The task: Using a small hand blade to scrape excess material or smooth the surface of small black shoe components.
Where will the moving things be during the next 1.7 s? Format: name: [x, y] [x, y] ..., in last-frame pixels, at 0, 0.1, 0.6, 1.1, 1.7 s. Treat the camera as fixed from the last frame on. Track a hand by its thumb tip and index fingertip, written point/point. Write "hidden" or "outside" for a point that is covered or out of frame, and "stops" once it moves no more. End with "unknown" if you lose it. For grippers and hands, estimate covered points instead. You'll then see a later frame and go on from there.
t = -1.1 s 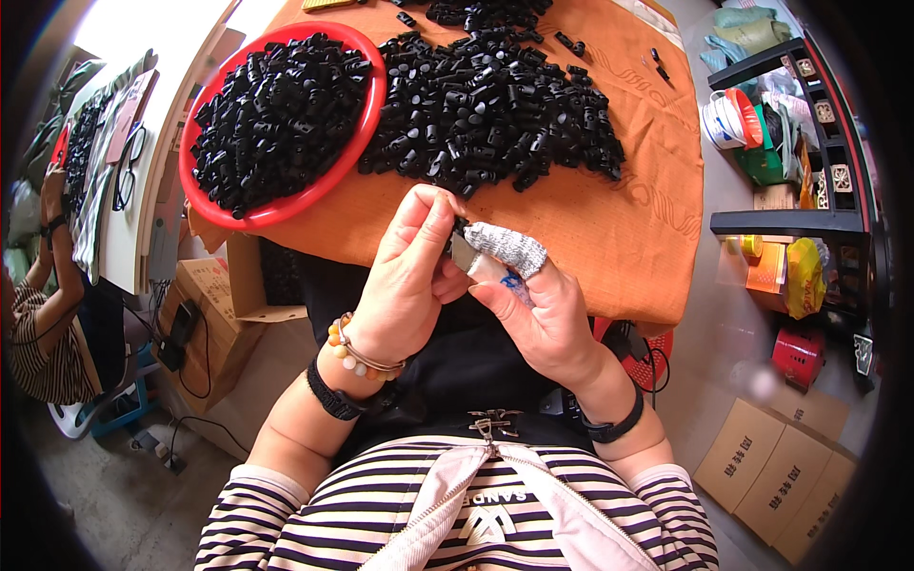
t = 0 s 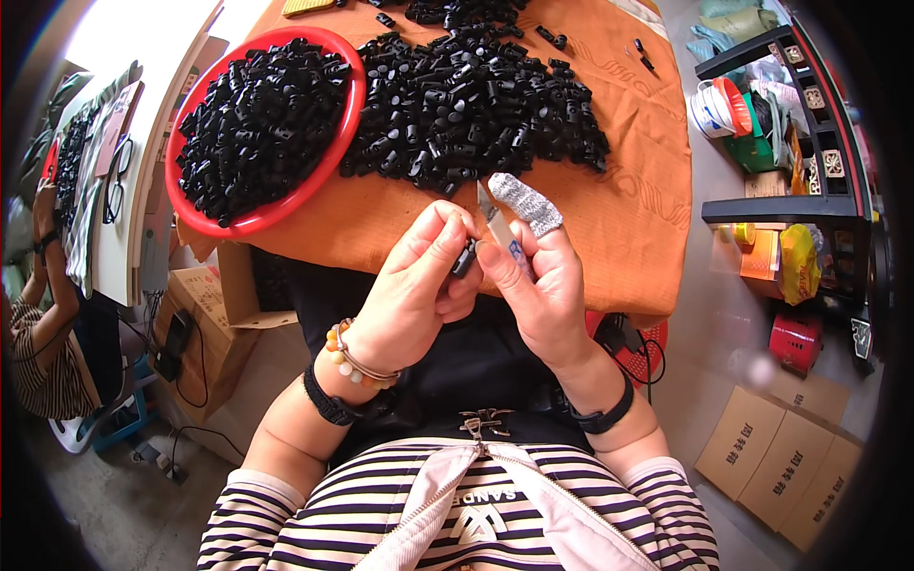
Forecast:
small hand blade with taped handle: [501, 230] [497, 230] [518, 234] [567, 194] [530, 170]
small black shoe component: [464, 258] [465, 257] [364, 184] hidden hidden
left hand: [453, 223]/[464, 236] [459, 224]/[470, 237] [341, 166]/[364, 165] [232, 158]/[249, 111] [454, 225]/[468, 216]
right hand: [484, 253]/[496, 188] [483, 254]/[495, 188] [492, 258]/[529, 178] [545, 199]/[565, 151] [508, 185]/[547, 146]

